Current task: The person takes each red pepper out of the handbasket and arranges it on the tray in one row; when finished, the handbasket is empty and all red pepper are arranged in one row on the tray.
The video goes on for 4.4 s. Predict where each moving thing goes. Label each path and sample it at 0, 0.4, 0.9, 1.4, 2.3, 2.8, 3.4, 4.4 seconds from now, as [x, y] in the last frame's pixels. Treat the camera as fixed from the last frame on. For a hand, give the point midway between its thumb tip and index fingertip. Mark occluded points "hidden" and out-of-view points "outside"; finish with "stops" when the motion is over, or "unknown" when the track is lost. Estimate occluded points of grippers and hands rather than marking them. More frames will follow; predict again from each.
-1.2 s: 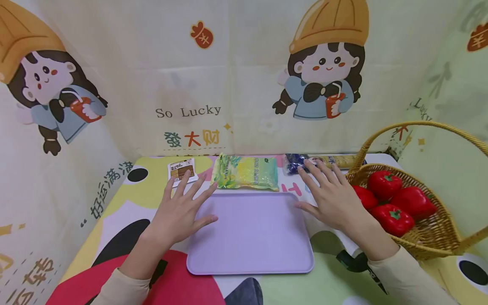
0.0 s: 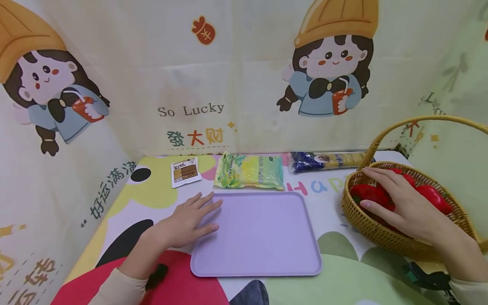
red bell pepper: [404, 219] [404, 219] [404, 219] [404, 219] [398, 215] [399, 215] [404, 203] [369, 193]
left hand: [217, 218] [214, 222] [208, 226] [204, 231] [206, 232] [206, 233] [206, 232] [204, 236]
right hand: [365, 191] [378, 194] [383, 197] [385, 202] [391, 210] [399, 214] [401, 202] [369, 195]

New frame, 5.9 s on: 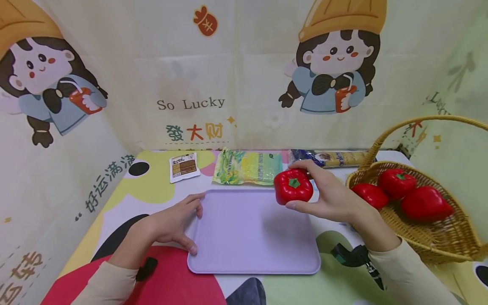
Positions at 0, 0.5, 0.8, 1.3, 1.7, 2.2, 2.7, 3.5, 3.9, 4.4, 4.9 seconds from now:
red bell pepper: [294, 187] [269, 190] [258, 193] [245, 188] [233, 187] [228, 193] [223, 199] [220, 202] stops
left hand: [198, 237] [198, 237] [198, 237] [198, 237] [199, 236] [198, 236] [198, 225] [199, 226] [197, 234] [199, 228] [198, 226]
right hand: [291, 188] [265, 191] [253, 194] [240, 188] [228, 188] [222, 194] [218, 201] [218, 203] stops

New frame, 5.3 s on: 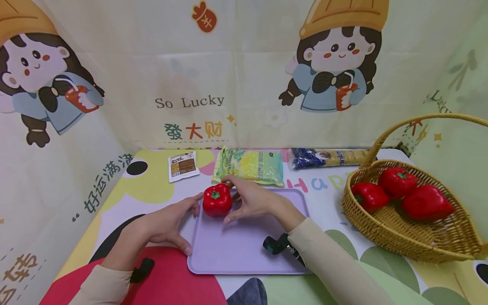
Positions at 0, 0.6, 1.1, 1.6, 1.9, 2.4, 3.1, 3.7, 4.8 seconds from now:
left hand: [199, 224] [199, 224] [199, 226] [199, 225] [200, 228] [199, 232] [197, 236] [199, 225] [199, 229]
right hand: [220, 203] [244, 198] [267, 192] [287, 187] [300, 186] [326, 182] [358, 191] [373, 194] [371, 204]

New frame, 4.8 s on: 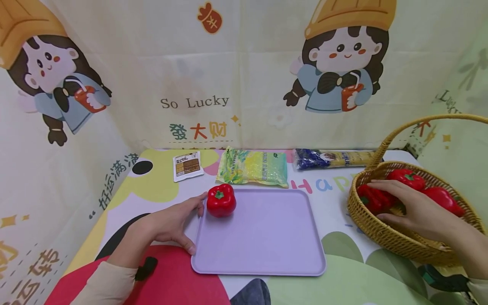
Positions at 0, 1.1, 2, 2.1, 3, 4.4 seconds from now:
red bell pepper: [375, 198] [377, 201] [377, 193] [377, 191] [342, 186] [295, 180]
right hand: [376, 206] [378, 206] [381, 196] [380, 195] [347, 190] [294, 184]

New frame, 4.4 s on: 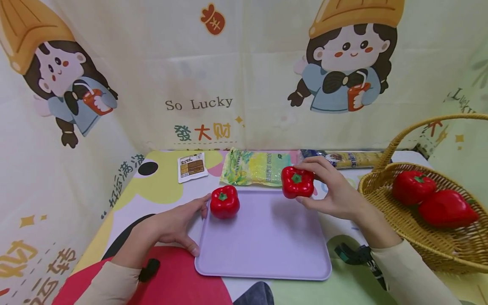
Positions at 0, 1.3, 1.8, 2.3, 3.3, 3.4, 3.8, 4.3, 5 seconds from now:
red bell pepper: [298, 182] [260, 198] [256, 202] stops
right hand: [298, 186] [259, 201] [254, 205] [251, 203] [263, 202] [267, 202] [287, 199] [315, 196] [347, 195]

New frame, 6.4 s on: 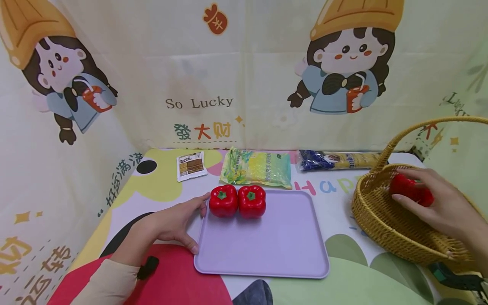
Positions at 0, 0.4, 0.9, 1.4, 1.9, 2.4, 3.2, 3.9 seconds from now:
red bell pepper: [410, 188] [410, 188] [409, 187] [407, 187] [401, 193] [399, 192] [399, 187] [394, 179]
right hand: [400, 189] [403, 183] [409, 181] [407, 186] [396, 200] [396, 198] [400, 187] [394, 180]

